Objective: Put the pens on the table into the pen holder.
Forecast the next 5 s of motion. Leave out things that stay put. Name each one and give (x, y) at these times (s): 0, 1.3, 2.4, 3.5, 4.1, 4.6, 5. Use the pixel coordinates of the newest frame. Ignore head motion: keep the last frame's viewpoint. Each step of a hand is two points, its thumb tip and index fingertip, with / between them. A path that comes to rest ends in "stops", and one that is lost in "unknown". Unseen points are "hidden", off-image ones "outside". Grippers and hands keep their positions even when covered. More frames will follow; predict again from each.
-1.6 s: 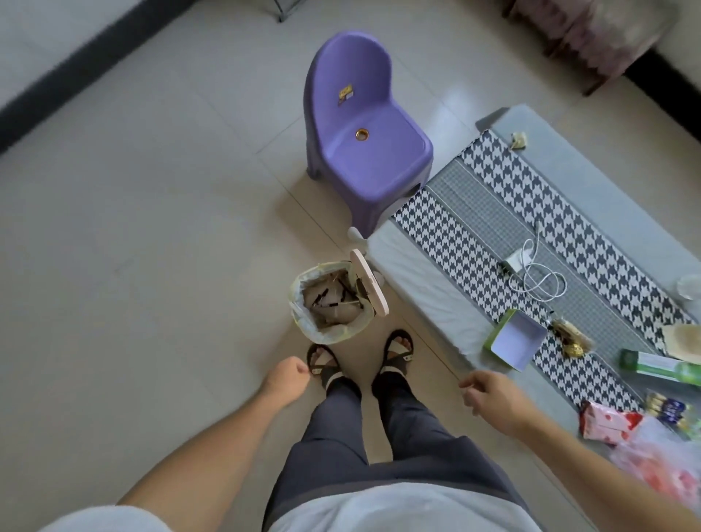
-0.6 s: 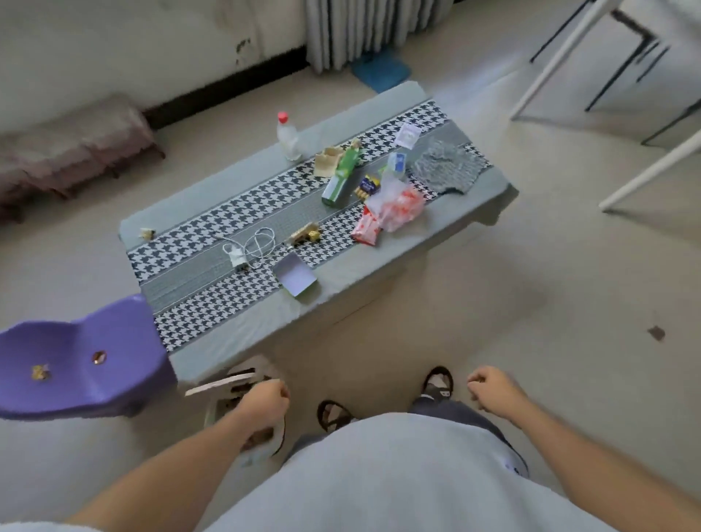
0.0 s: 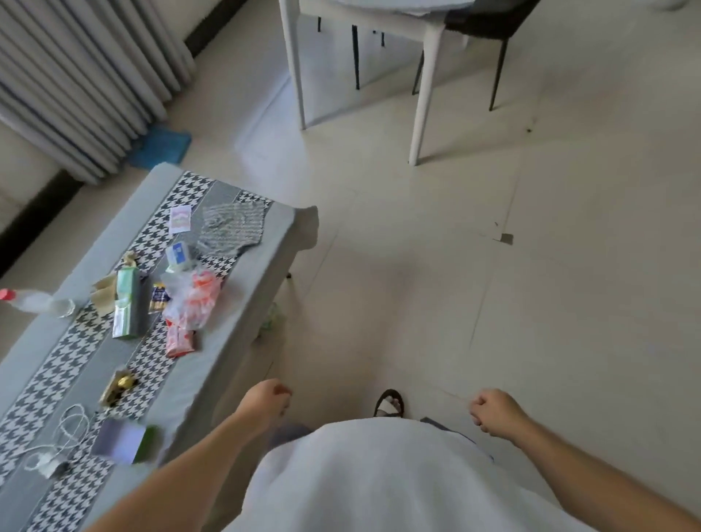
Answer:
left hand: (283, 403)/(288, 403) (424, 119)/(427, 124) outside outside outside outside outside
right hand: (481, 415)/(481, 418) (564, 170)/(560, 172) outside outside outside outside outside

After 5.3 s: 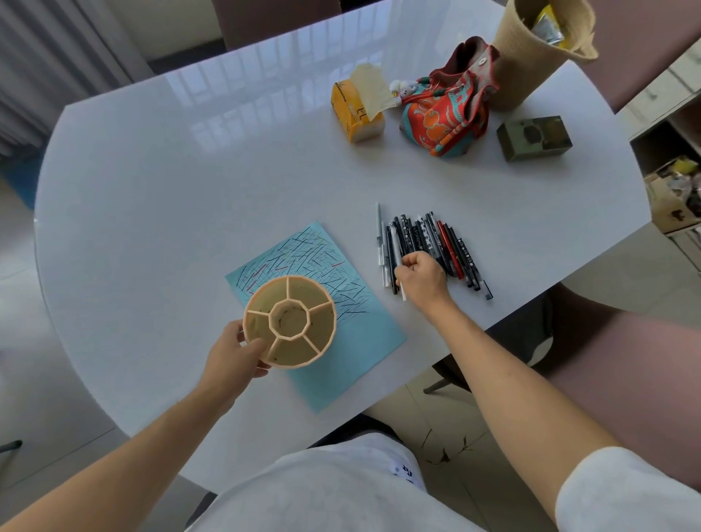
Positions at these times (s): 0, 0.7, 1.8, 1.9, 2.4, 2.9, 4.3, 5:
bunch of pale grey pens: (390, 250) (371, 232) (378, 250) (372, 253) (418, 264) (395, 246) (389, 279) (362, 256)
right hand: (401, 270)/(400, 266) (378, 239)/(386, 241) (382, 263)/(393, 265) (376, 268)/(387, 271) (411, 286)/(405, 280) (397, 255)/(407, 261) (387, 291)/(371, 287) (345, 266)/(345, 255)

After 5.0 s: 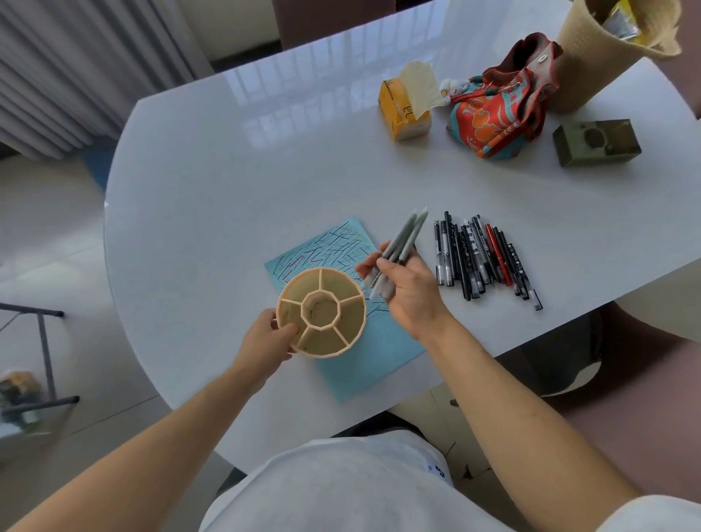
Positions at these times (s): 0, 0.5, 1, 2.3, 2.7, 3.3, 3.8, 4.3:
bunch of pale grey pens: (396, 255) (352, 255) (345, 286) stops
bunch of black pens: (461, 261) (461, 261) (461, 261) (460, 245) (451, 243) (470, 250) (448, 258) (436, 258)
left hand: (299, 326)/(293, 319) (295, 325)/(292, 320) (298, 325)/(293, 320) (291, 305)/(292, 303) (292, 305)/(295, 308) stops
right hand: (379, 262)/(379, 252) (335, 267)/(331, 259) (333, 290)/(343, 280) (454, 260)/(453, 260) (447, 255)/(454, 260) (472, 268)/(476, 268) (453, 273)/(462, 279) (442, 270)/(451, 274)

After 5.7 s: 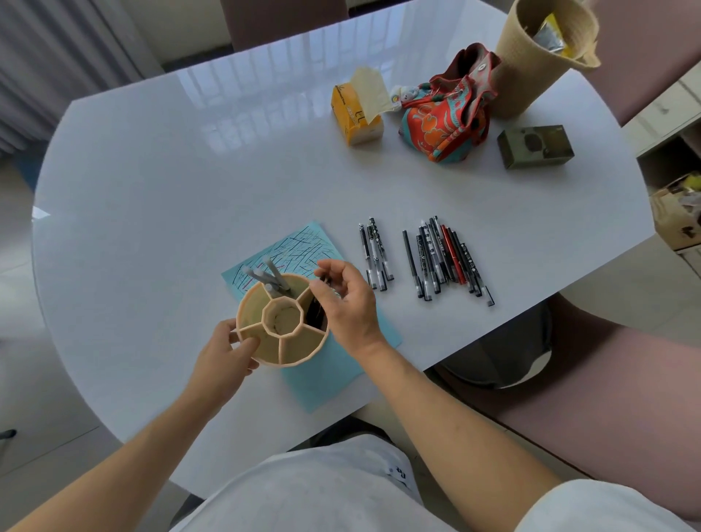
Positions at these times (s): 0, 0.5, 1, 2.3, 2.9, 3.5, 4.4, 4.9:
bunch of black pens: (319, 305) (288, 280) stops
bunch of black-and-clear pens: (376, 255) (369, 242) (367, 240) (388, 248) (426, 248) (348, 292) (325, 308) (325, 308)
bunch of slim black pens: hidden hidden hidden hidden hidden (469, 265) (469, 265) (414, 254)
right hand: (316, 281)/(317, 269) (374, 256)/(377, 259) (367, 259)/(375, 271) (383, 266)/(390, 274) (421, 268)/(430, 275) (331, 289)/(336, 279) (389, 265)/(392, 254) (413, 268)/(420, 253)

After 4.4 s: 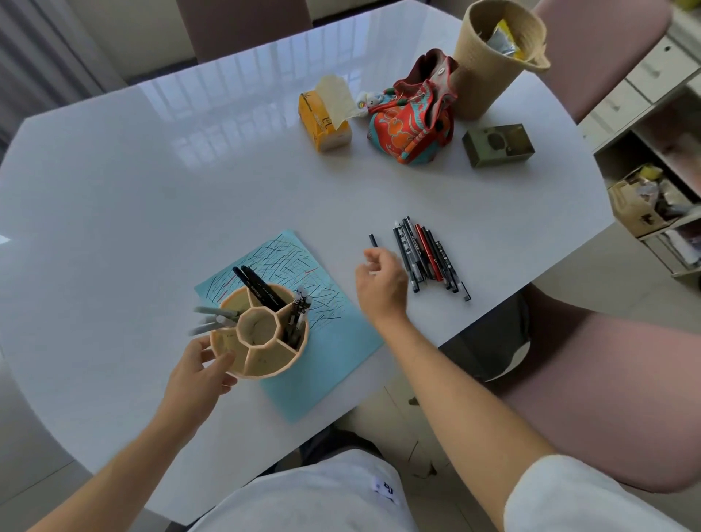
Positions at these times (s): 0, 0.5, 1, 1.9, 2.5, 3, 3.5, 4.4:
bunch of slim black pens: (442, 261) (389, 255) (387, 271) (437, 253) (384, 273) (314, 310) (308, 320) (302, 328)
pair of black-and-white patterned pens: hidden hidden hidden hidden (463, 273) (463, 273) (463, 273) (389, 237)
left hand: (229, 348)/(227, 343) (228, 347)/(228, 342) (229, 346)/(229, 343) (229, 348)/(231, 344) (228, 350)/(230, 345) (245, 358)/(234, 353) (232, 390)/(221, 359) (224, 349)/(225, 330)
right hand: (364, 267)/(366, 256) (389, 269)/(395, 254) (386, 284)/(391, 270) (426, 261)/(441, 263) (374, 256)/(372, 260) (306, 293)/(300, 292) (303, 307)/(297, 298) (391, 250)/(398, 255)

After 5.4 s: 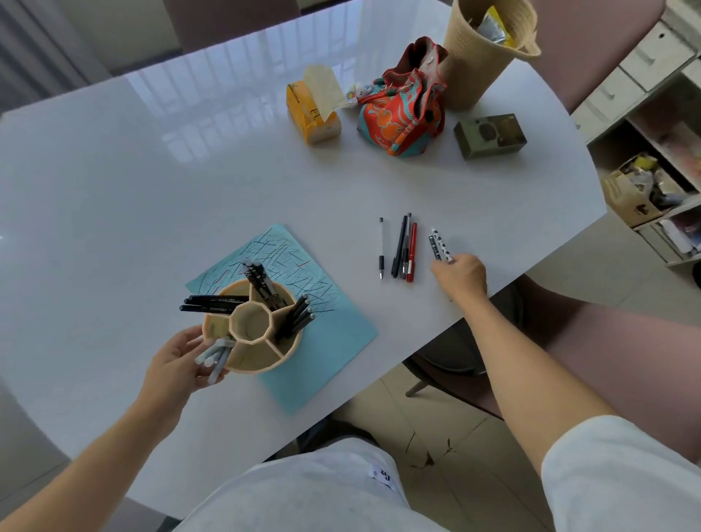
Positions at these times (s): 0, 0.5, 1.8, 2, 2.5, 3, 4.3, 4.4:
pair of black-and-white patterned pens: (441, 250) (348, 250) (285, 281) stops
pair of clear pens with black caps: (381, 248) (381, 248) (381, 248) (381, 248) (381, 247) (414, 233) (299, 319) (300, 325)
left hand: (212, 350)/(217, 332) (208, 341)/(215, 329) (199, 329)/(212, 327) (203, 330)/(213, 326) (203, 335)/(215, 331) (200, 337)/(214, 336) (233, 368)/(221, 356) (231, 367)/(219, 355)
right hand: (439, 267)/(444, 277) (338, 253)/(333, 257) (271, 282)/(272, 276) (306, 257)/(291, 278) (388, 250)/(391, 245) (409, 244)/(415, 250) (296, 321)/(303, 324) (292, 330)/(300, 328)

